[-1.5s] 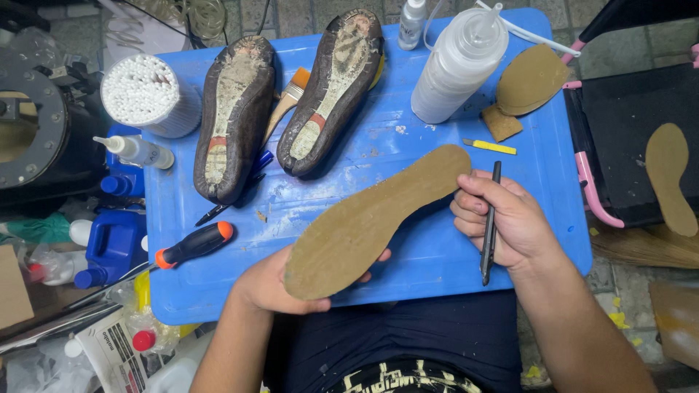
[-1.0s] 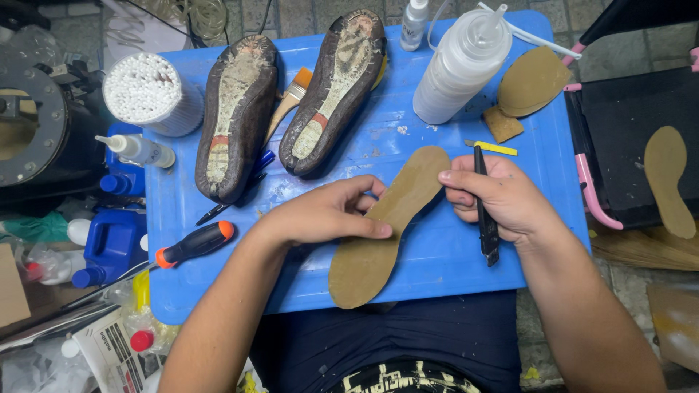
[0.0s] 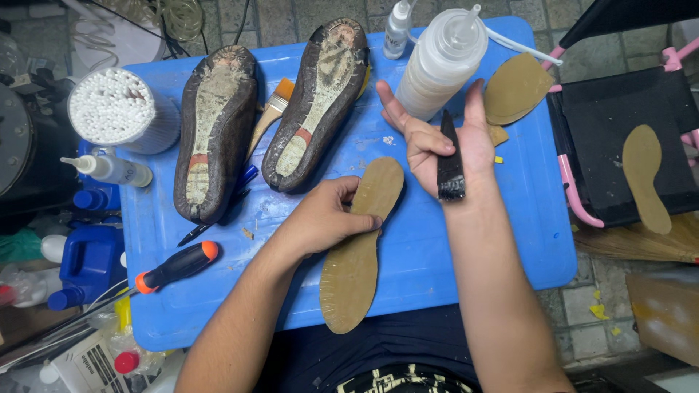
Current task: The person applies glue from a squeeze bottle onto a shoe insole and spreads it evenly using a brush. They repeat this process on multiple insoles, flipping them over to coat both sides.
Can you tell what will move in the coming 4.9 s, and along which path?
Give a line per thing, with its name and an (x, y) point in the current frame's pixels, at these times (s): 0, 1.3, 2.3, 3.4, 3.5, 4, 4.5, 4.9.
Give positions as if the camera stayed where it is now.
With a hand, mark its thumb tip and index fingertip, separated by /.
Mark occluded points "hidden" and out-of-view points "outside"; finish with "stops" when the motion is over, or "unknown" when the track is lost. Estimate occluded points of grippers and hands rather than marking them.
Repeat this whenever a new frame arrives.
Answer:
tan shoe insole: (362, 240) (362, 234) (364, 235) (369, 226) stops
large white glue squeeze bottle: (439, 68) (480, 126) (489, 124) (488, 158) (487, 163) (479, 180) (470, 201) (469, 219)
black glue brush: (449, 159) (462, 202) (462, 207) (458, 230) (457, 233) (456, 243) (453, 260) (454, 274)
left hand: (379, 223)/(382, 200) (380, 212)/(378, 191) (380, 213)/(379, 193) (363, 192)/(377, 185) (355, 192)/(375, 185) (345, 191)/(374, 176) (344, 182)/(373, 172) (346, 180)/(374, 174)
right hand: (479, 78)/(392, 100) (445, 165)/(482, 120) (451, 159)/(487, 124) (448, 191)/(491, 137) (446, 194)/(489, 138) (442, 213)/(486, 154) (434, 232)/(470, 171) (434, 253)/(472, 183)

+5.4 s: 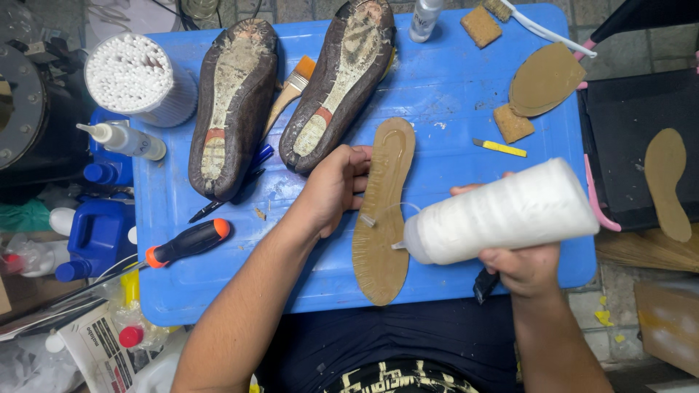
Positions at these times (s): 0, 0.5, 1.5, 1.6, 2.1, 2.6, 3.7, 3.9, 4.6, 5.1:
tan shoe insole: (383, 211) (383, 212) (368, 217) (368, 222) (378, 218) (377, 217) (379, 209) (378, 207) (392, 207) (390, 217)
large white glue squeeze bottle: (502, 215) (511, 146) (505, 81) stops
black glue brush: (489, 276) (525, 233) (529, 216) (539, 198) (512, 180) (497, 169) (521, 180) (541, 176) (538, 183) (488, 154)
left hand: (361, 153)/(392, 159) (386, 188)/(392, 163) (393, 234)/(419, 171) (391, 237)/(432, 180) (405, 235)/(427, 192) (406, 232)/(425, 191) (411, 223)/(427, 172) (409, 217)/(424, 169) (416, 201)/(411, 140) (417, 201)/(380, 144)
right hand: (482, 250)/(504, 177) (571, 142)/(498, 130) (563, 164)/(543, 173) (561, 166)/(561, 160) (522, 169)/(523, 157) (493, 169)/(498, 153) (520, 172)/(530, 163) (540, 167)/(552, 166) (539, 174)/(553, 177) (501, 146)/(503, 139)

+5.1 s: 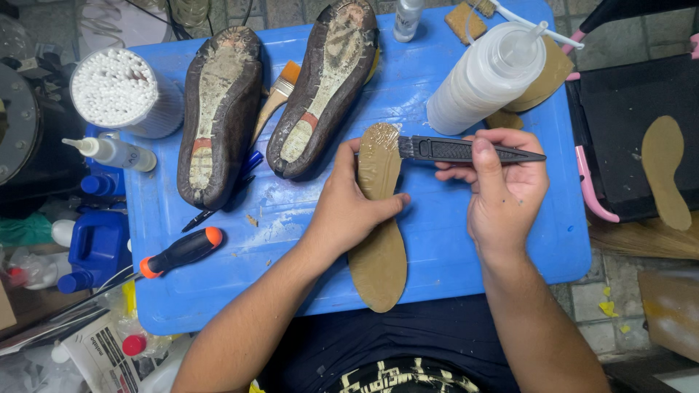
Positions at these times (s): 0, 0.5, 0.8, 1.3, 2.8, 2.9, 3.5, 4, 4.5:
black glue brush: (472, 152) (475, 148) (459, 151) (478, 147) (461, 171) (449, 178) (451, 190) (453, 202) (454, 210)
left hand: (404, 201)/(365, 145) (367, 150)/(381, 152) (367, 149)/(383, 143) (359, 145)/(377, 154) (352, 138)/(377, 141) (352, 138)/(377, 142) (354, 138)/(373, 146) (357, 139)/(364, 157) (361, 143)/(367, 155)
right hand: (484, 143)/(486, 136) (482, 141)/(484, 133) (466, 145)/(468, 135) (487, 142)/(489, 132) (475, 166)/(470, 156) (460, 173)/(454, 164) (456, 185)/(452, 174) (463, 196)/(457, 186) (458, 202)/(456, 194)

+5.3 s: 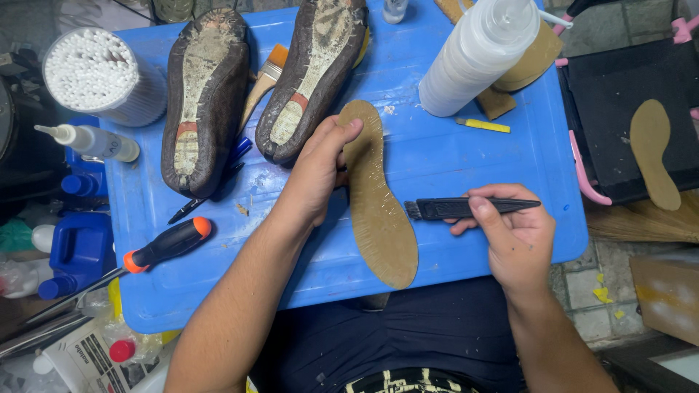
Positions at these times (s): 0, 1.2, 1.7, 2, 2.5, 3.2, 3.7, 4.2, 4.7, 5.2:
tan shoe insole: (376, 196) (373, 196) (368, 202) (330, 231) (328, 242) (338, 251) (363, 239) (398, 205) (407, 206) (404, 209)
large white glue squeeze bottle: (476, 57) (476, 57) (476, 57) (476, 57) (476, 57) (487, 81) (529, 152) (582, 134) (546, 136) (538, 138)
black glue brush: (472, 207) (459, 216) (509, 211) (513, 187) (473, 180) (469, 157) (524, 222) (583, 193) (565, 173) (557, 175)
left hand: (356, 123)/(364, 129) (354, 122)/(365, 124) (339, 137)/(350, 119) (307, 225)/(256, 161) (347, 255)/(257, 204) (353, 289)/(252, 240) (359, 272)/(399, 204) (402, 244)/(410, 178) (372, 199)/(348, 176) (371, 199)/(348, 195)
right hand: (478, 200)/(474, 192) (466, 208)/(460, 200) (541, 197)/(515, 199) (553, 166)/(528, 166) (508, 103)/(457, 119) (519, 76)/(473, 73) (570, 135)/(508, 134) (589, 150)/(579, 131) (511, 167)/(547, 113) (504, 167)/(547, 104)

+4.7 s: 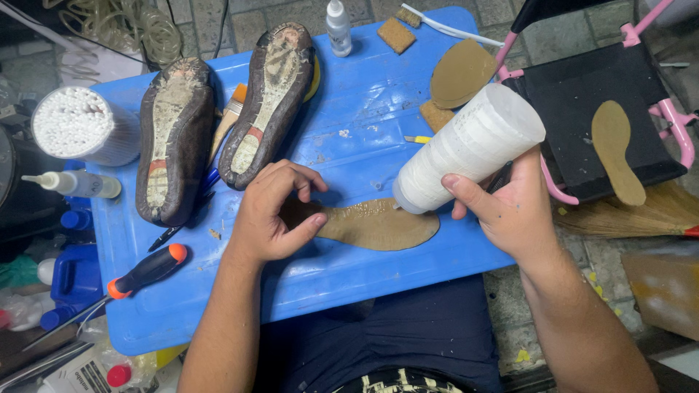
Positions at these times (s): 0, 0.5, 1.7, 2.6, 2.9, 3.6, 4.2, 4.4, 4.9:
tan shoe insole: (357, 223) (355, 226) (358, 226) (343, 231) (320, 233) (326, 237) (329, 231) stops
large white glue squeeze bottle: (470, 150) (459, 152) (519, 175) (387, 113) (388, 97) (394, 97) stops
black glue brush: (497, 181) (488, 183) (528, 233) (409, 187) (400, 170) (438, 181) (402, 183) (402, 175) (418, 186)
left hand: (324, 218)/(299, 199) (325, 219)/(301, 217) (323, 219)/(310, 218) (354, 263)/(348, 214) (332, 271)/(329, 209) (338, 270)/(344, 212) (341, 267)/(337, 219) stops
right hand: (447, 180)/(476, 127) (439, 180)/(472, 119) (510, 197)/(543, 157) (420, 107)/(366, 116) (414, 101)/(352, 123) (484, 117)/(419, 150) (400, 192)/(399, 178) (398, 182)/(399, 170) (413, 192)/(413, 180)

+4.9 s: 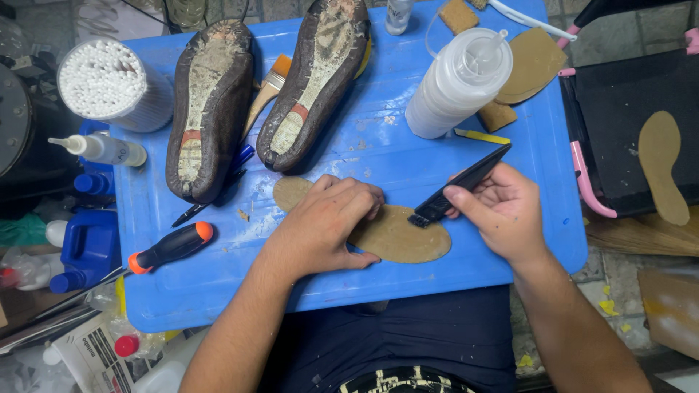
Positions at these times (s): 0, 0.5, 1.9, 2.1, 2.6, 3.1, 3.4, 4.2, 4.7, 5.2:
tan shoe insole: (363, 224) (362, 221) (352, 217) (354, 215) (355, 217) (349, 211) (387, 200) stops
large white glue squeeze bottle: (457, 85) (457, 85) (457, 85) (457, 85) (457, 85) (457, 85) (457, 85) (548, 88) (484, 106) (482, 132)
black glue brush: (460, 186) (489, 182) (489, 216) (514, 210) (519, 198) (485, 187) (438, 187) (545, 156) (508, 157) hidden
left hand: (372, 263)/(375, 213) (371, 261)/(397, 191) (376, 252)/(383, 183) (377, 249)/(381, 177) (390, 238)/(371, 164) (391, 208)/(327, 145) (310, 212)/(307, 200) (340, 180)/(353, 190) (336, 192)/(349, 193) (328, 188)/(342, 189)
right hand: (454, 191)/(455, 179) (479, 184)/(484, 173) (474, 215)/(480, 213) (499, 206)/(505, 208) (512, 192)/(524, 177) (520, 146)/(497, 158) (516, 106)/(411, 108) (542, 107)/(571, 54) (445, 144)/(478, 110) (447, 168)/(482, 113)

